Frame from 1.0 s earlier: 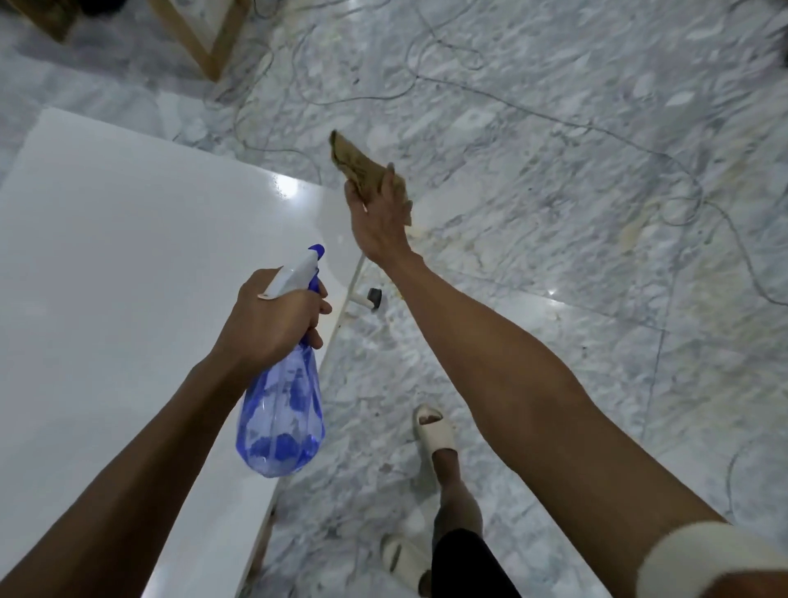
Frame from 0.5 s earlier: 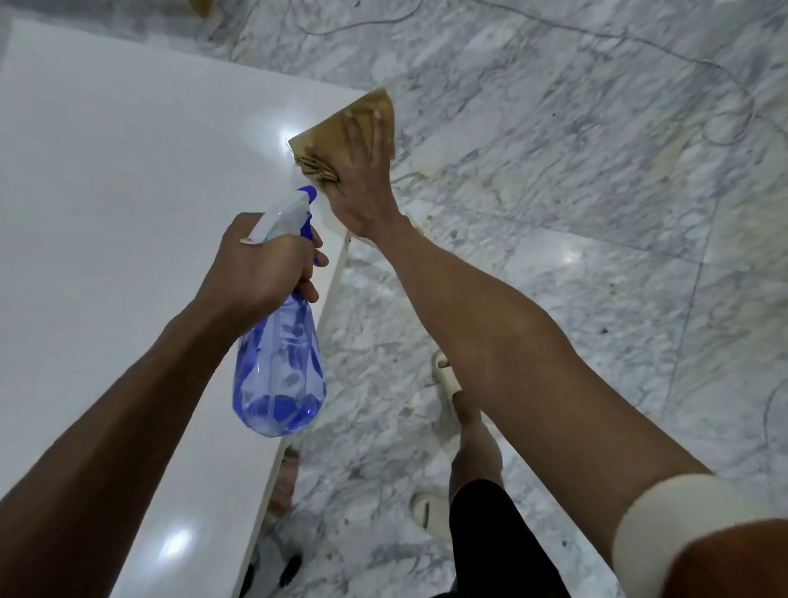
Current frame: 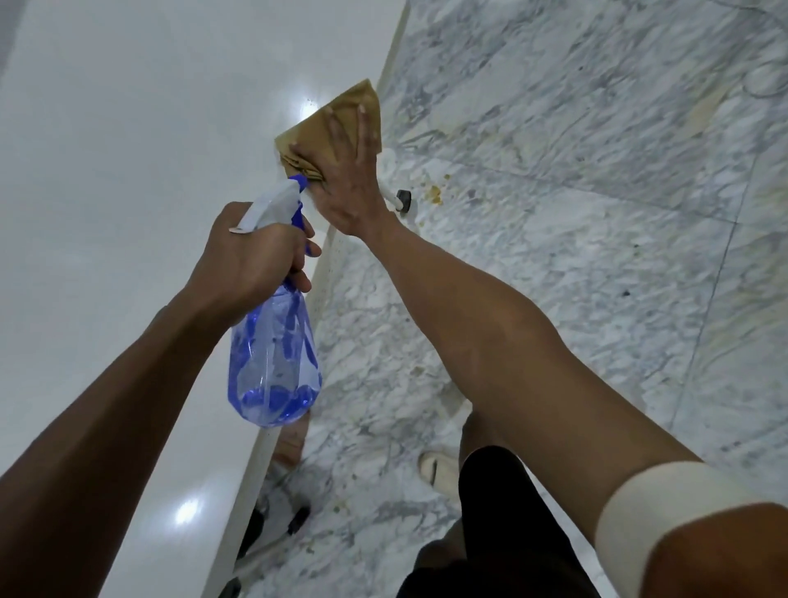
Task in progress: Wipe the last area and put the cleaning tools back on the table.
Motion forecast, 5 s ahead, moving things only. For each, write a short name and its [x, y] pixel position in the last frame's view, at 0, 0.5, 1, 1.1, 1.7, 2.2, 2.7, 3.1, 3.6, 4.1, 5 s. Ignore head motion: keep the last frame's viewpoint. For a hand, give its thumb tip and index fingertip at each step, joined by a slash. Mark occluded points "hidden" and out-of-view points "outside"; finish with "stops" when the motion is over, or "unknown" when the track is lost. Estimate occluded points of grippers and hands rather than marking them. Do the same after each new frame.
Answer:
blue spray bottle with white nozzle: [276, 323] [225, 501] outside outside outside outside outside outside outside outside outside
folded tan cleaning cloth: [332, 133] [291, 251] [263, 334] [263, 334] [227, 452] outside outside outside outside outside outside
left hand: [289, 257]/[307, 244] [229, 431]/[242, 414] outside/[202, 580] outside/[195, 597] outside outside outside outside outside outside outside
right hand: [303, 172]/[296, 146] [273, 285]/[279, 235] [236, 379]/[245, 334] [236, 378]/[245, 334] [197, 503]/[199, 455] outside outside outside outside outside outside

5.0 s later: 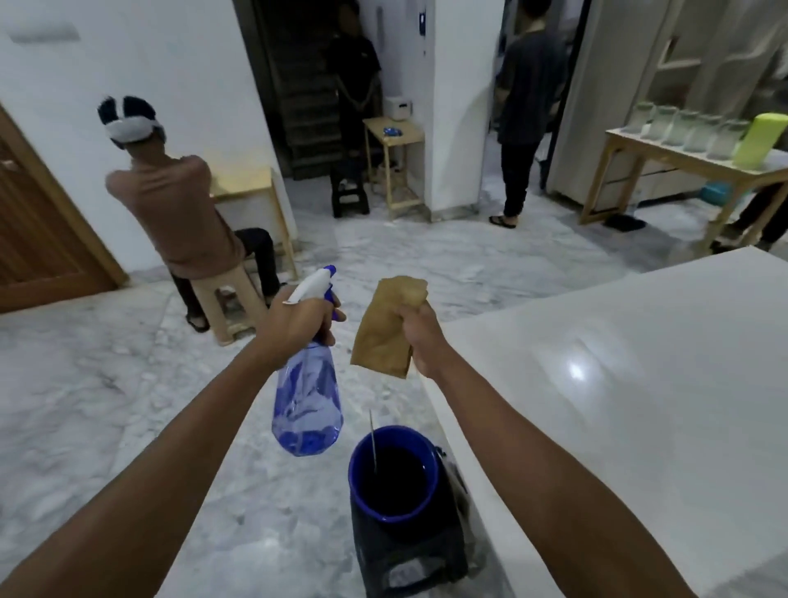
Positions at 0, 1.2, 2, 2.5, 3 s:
blue spray bottle with white nozzle: [308, 376] [333, 224] [458, 252] [498, 293] [508, 297]
folded tan cleaning cloth: [389, 324] [389, 228] [461, 315] [465, 344] [464, 345]
left hand: [323, 316]/[336, 308] [356, 196]/[349, 211] [476, 250]/[467, 254] [514, 301]/[504, 297] [504, 302]/[512, 302]
right hand: [392, 306]/[391, 299] [390, 220]/[399, 225] [464, 312]/[466, 327] [460, 344]/[463, 354] [448, 336]/[443, 352]

